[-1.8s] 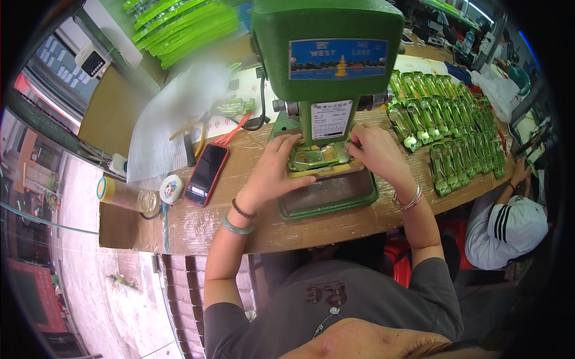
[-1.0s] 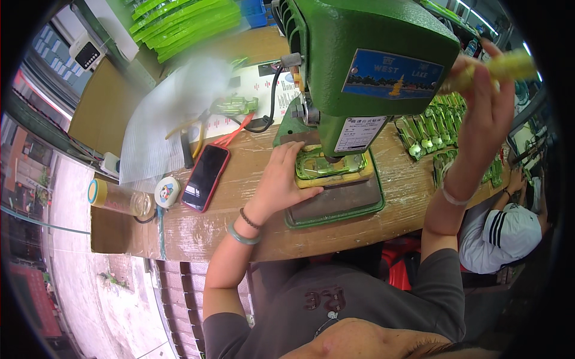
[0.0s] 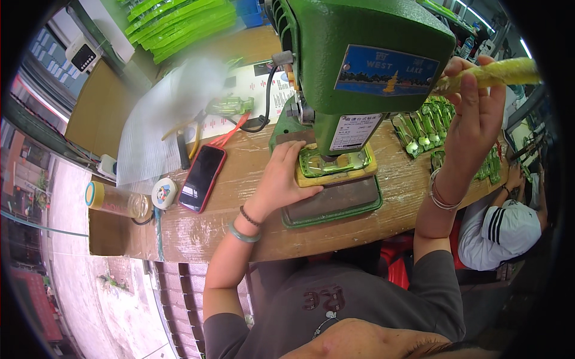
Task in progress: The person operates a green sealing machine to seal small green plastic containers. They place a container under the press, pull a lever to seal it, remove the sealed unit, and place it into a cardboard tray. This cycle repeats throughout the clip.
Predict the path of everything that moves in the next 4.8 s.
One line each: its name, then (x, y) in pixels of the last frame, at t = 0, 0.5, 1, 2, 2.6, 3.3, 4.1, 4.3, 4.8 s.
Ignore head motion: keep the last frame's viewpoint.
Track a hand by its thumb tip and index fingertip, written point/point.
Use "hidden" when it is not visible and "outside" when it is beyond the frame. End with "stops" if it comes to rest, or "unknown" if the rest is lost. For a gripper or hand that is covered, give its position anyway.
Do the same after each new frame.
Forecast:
green toy car shell: (333, 161) (334, 161) (335, 160) (325, 158) (417, 180) (426, 168) hidden hidden hidden
green toy car shell: hidden hidden hidden hidden hidden hidden (216, 358) (213, 353) (177, 305)
yellow-wrapped press lever: (490, 74) (490, 92) (488, 115) hidden hidden hidden hidden hidden hidden
left hand: (316, 189)/(304, 142) (317, 189)/(305, 142) (318, 188)/(304, 142) (309, 186)/(298, 145) (304, 184)/(295, 140) (281, 197)/(261, 146) (218, 336)/(222, 338) (211, 346)/(215, 348) (176, 317)/(177, 306)
right hand: (471, 74)/(472, 54) (475, 90)/(479, 67) (475, 115)/(487, 95) (356, 145)/(365, 145) (439, 189)/(441, 182) (418, 178)/(441, 162) (434, 147)/(447, 137) (432, 150)/(441, 138) (331, 244)/(323, 232)

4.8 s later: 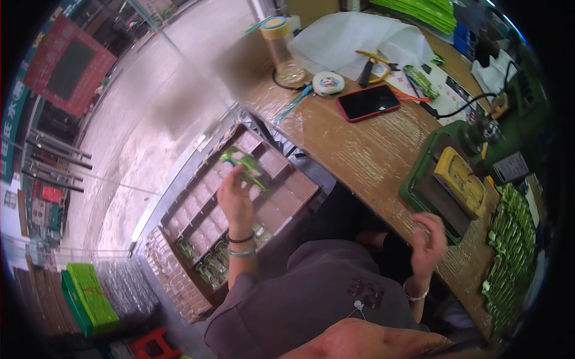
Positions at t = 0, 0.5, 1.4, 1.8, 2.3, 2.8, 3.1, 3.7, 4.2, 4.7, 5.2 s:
green toy car shell: (245, 168) (424, 208) (467, 180) (467, 181) (466, 177) (466, 179) (466, 179) (462, 177) stops
left hand: (226, 178)/(237, 171) (387, 242)/(410, 203) (446, 183)/(455, 154) (438, 192)/(458, 151) (436, 192)/(456, 149) unknown
right hand: (418, 233)/(422, 218) (428, 220)/(431, 203) (471, 192)/(476, 197) (481, 194)/(485, 199) (542, 143)/(542, 139) unknown

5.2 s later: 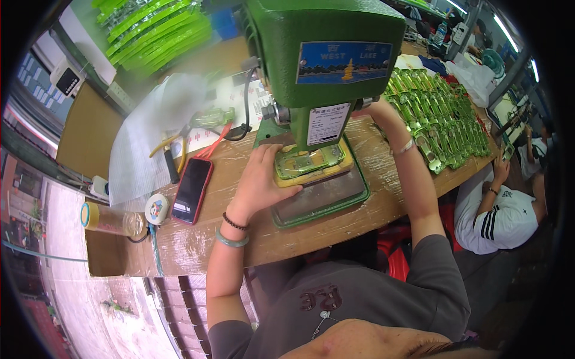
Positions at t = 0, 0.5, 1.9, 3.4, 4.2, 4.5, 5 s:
green toy car shell: (309, 161) (324, 150) hidden (425, 158) hidden hidden hidden
green toy car shell: hidden hidden outside (271, 166) (308, 163) stops
left hand: (296, 188)/(279, 146) (288, 188)/(275, 148) outside (261, 186)/(249, 155) (300, 191)/(280, 142) (301, 188)/(281, 140) (300, 188)/(281, 145)
right hand: (344, 91)/(342, 92) (351, 139)/(356, 130) (411, 139)/(420, 124) (353, 156)/(350, 150) (347, 108)/(348, 110) (334, 58)/(332, 58) (456, 57)/(449, 35)

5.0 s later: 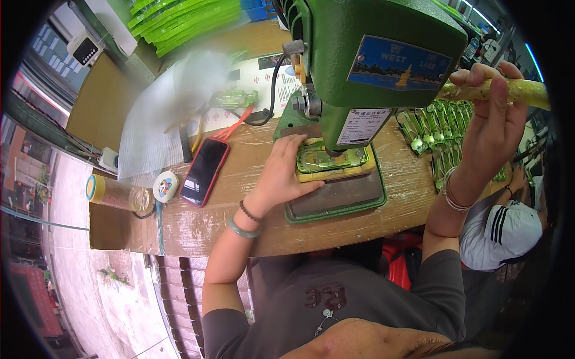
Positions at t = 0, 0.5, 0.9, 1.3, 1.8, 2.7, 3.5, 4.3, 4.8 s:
green toy car shell: (332, 157) (331, 158) (336, 156) (338, 156) (338, 155) (334, 153) (370, 137) (420, 163) (442, 161)
yellow-wrapped press lever: (496, 91) (482, 165) (493, 60) (497, 101) (496, 112) hidden hidden hidden hidden
yellow jig block: (335, 163) (335, 164) (340, 163) (342, 163) (342, 162) (338, 160) (338, 160) (332, 152) (334, 155)
left hand: (318, 183)/(305, 136) (317, 185)/(304, 137) (320, 184)/(308, 137) (323, 183)/(313, 137) (322, 182)/(312, 136) (319, 182)/(307, 136) (317, 180)/(305, 136) (307, 177)/(300, 135) (312, 180)/(302, 136)
right hand: (500, 83)/(495, 58) (485, 170)/(497, 147) (481, 57)/(477, 38) (491, 98)/(495, 76) (491, 108)/(498, 88) outside (398, 124)/(403, 114) (413, 174)/(432, 161) (434, 165)/(446, 157)

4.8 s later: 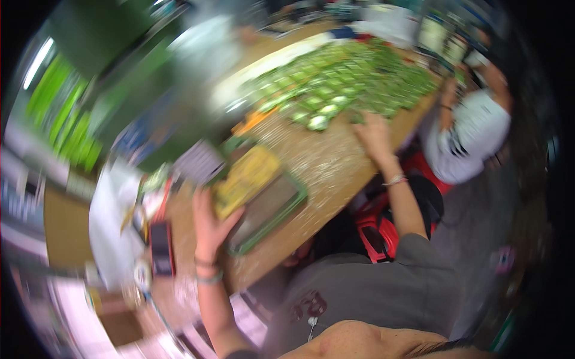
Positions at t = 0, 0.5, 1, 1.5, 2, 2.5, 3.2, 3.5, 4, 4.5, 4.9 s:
green toy car shell: hidden (267, 352) (252, 349) (251, 264) (201, 214) (243, 180) (244, 180) (241, 182) (245, 180) (241, 182) (240, 183)
yellow-wrapped press lever: hidden hidden hidden hidden hidden hidden hidden hidden (319, 35) (310, 16) (315, 32)
left hand: (242, 210)/(214, 181) (217, 354)/outside (245, 346)/(248, 343) (275, 296)/(252, 274) (206, 231)/(180, 211) (251, 196)/(225, 172) (252, 206)/(221, 175) (251, 209)/(219, 176) (255, 207)/(222, 174) (250, 209)/(218, 177) unknown
right hand: (357, 127)/(364, 113) (373, 126)/(369, 117) (283, 228)/(275, 228) (272, 236)/(256, 230) (284, 170)/(278, 162) (265, 156)/(271, 150) (261, 100)/(260, 100) (225, 9)/(218, 1) (327, 22)/outside (307, 18)/outside (315, 29)/(303, 6)

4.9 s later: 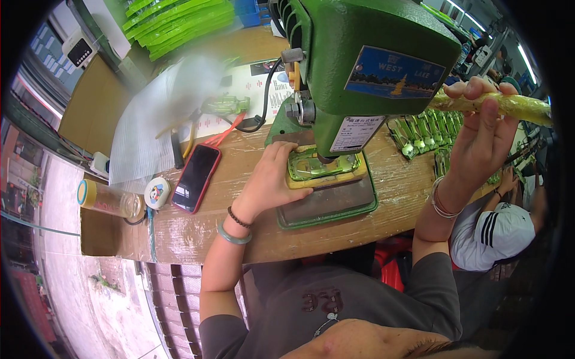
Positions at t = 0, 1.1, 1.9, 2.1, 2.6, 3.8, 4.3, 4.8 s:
green toy car shell: (327, 162) (323, 163) (398, 152) (416, 171) hidden hidden (433, 173) (433, 173)
green toy car shell: hidden hidden hidden hidden hidden (234, 271) (313, 206) (324, 162)
yellow jig block: (331, 169) (327, 170) (326, 165) (325, 163) (318, 162) (318, 162) (318, 162) (323, 169)
right hand: (495, 104)/(495, 79) (362, 46)/(358, 43) (424, 156)/(424, 150) (436, 182)/(437, 177) (430, 190)/(442, 183) (278, 284)/(260, 270) (339, 190)/(327, 181) (345, 153)/(354, 149)

